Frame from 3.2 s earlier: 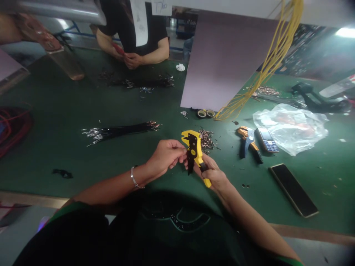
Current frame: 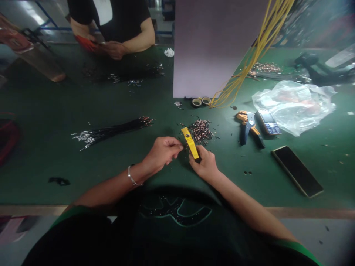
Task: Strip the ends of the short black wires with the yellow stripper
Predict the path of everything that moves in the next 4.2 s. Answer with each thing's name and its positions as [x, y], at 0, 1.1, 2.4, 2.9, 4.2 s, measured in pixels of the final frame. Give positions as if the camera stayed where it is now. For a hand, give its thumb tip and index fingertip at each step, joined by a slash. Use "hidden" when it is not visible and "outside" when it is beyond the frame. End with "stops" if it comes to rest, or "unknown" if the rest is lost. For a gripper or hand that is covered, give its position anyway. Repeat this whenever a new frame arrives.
yellow and black wire stripper: [191, 146] [197, 150] stops
short black wire: [182, 147] [177, 136] stops
left hand: [184, 147]/[184, 150] [176, 138]/[177, 137] [175, 138]/[176, 139] stops
right hand: [192, 157]/[192, 153] [196, 171]/[189, 159] [193, 170]/[192, 162] [191, 167]/[193, 163] [190, 166]/[192, 164]

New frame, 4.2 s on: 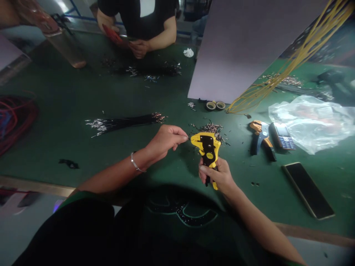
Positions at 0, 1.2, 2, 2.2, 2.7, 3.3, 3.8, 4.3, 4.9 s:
yellow and black wire stripper: [209, 151] [206, 152] [206, 154] [206, 155] [206, 157] [205, 158] [204, 158] [204, 157] [205, 154]
right hand: [199, 167]/[200, 165] [201, 176]/[193, 160] [198, 175]/[195, 167] [199, 175]/[195, 167] [197, 175]/[194, 169] [196, 175]/[196, 172] [195, 175]/[196, 172] [195, 175]/[196, 172] [196, 174]/[197, 168]

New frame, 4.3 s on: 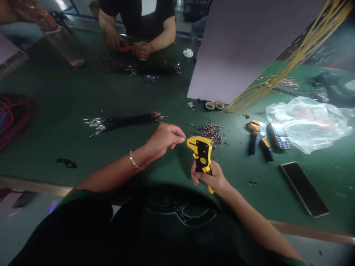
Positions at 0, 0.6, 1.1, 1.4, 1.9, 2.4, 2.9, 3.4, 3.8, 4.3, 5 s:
yellow and black wire stripper: [203, 156] [204, 153] [217, 148] [210, 146] [208, 145] [214, 144] [225, 142] [213, 148] [209, 148] [209, 148] [206, 154]
short black wire: [186, 138] [185, 137] [184, 130] [187, 133] [191, 140] [194, 144] [200, 155] [196, 157] [193, 144] [187, 133] [186, 143]
left hand: [184, 140]/[185, 139] [185, 138]/[185, 139] [182, 132]/[183, 133] [185, 133]/[186, 135] [190, 141]/[191, 142] [193, 146]/[196, 146] [200, 156]/[204, 158] [196, 159]/[198, 164] [192, 146]/[196, 147] [185, 134]/[188, 135] [187, 143]/[186, 146]
right hand: [194, 174]/[195, 170] [195, 173]/[195, 167] [205, 167]/[204, 157] [202, 165]/[198, 154] [204, 165]/[197, 150] [204, 166]/[201, 149] [210, 160]/[209, 147] [201, 165]/[202, 153] [199, 164]/[199, 153] [201, 168]/[198, 152] [200, 175]/[194, 161]

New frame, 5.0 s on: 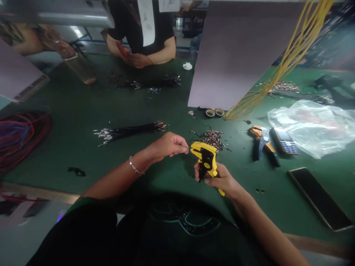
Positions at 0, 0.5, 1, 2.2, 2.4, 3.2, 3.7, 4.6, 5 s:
yellow and black wire stripper: [207, 161] [204, 165] [202, 169] [198, 169] [199, 169] [204, 163] [214, 155] [204, 155] [199, 157]
short black wire: [188, 150] [186, 152] [183, 153] [184, 151] [183, 151] [184, 148] [186, 145] [194, 154] [191, 161]
left hand: [188, 150]/[188, 153] [185, 154]/[186, 157] [182, 156]/[185, 158] [183, 152]/[184, 155] [182, 152]/[183, 155] [181, 148]/[182, 150] [185, 145]/[185, 148] [195, 155]/[195, 159] [188, 164]/[194, 165]
right hand: [203, 182]/[196, 168] [200, 185]/[194, 173] [198, 188]/[195, 179] [195, 185]/[195, 181] [196, 184]/[195, 181] [198, 181]/[200, 178] [203, 174]/[204, 167] [194, 173]/[194, 163] [200, 171]/[200, 156]

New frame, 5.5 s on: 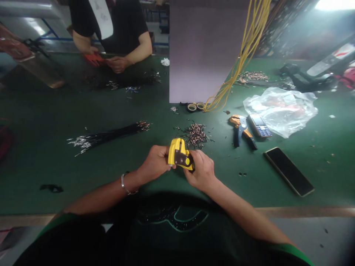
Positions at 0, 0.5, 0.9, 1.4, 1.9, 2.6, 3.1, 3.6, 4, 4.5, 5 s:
yellow and black wire stripper: [181, 157] [183, 156] [186, 152] [193, 150] [193, 151] [191, 154] [191, 154] [194, 153] [191, 153] [192, 151] [189, 154]
short black wire: [176, 157] [178, 156] [180, 155] [180, 149] [172, 141] stops
left hand: [171, 164]/[176, 165] [174, 164]/[178, 164] [180, 157]/[180, 162] [178, 151]/[181, 153] [170, 142]/[172, 143] [171, 144]/[173, 144] [171, 144]/[173, 144] [172, 145]/[173, 146] [172, 146]/[172, 147] stops
right hand: [187, 165]/[186, 154] [188, 166]/[187, 159] [185, 165]/[186, 165] [184, 167]/[182, 159] [189, 171]/[183, 160] [187, 174]/[183, 166] [186, 173]/[186, 169] [185, 170]/[187, 169] [185, 168]/[187, 168] [189, 171]/[181, 162] [187, 176]/[178, 165]

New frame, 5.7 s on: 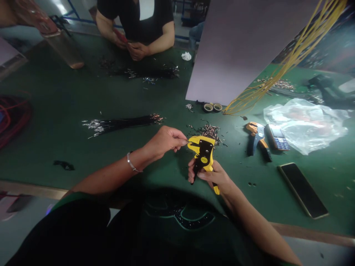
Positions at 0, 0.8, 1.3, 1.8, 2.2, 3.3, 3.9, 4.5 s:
right hand: [199, 176]/[191, 165] [199, 177]/[192, 168] [196, 176]/[194, 171] [194, 176]/[194, 173] [194, 178]/[196, 175] [198, 177]/[198, 171] [202, 174]/[198, 165] [202, 175]/[196, 164]

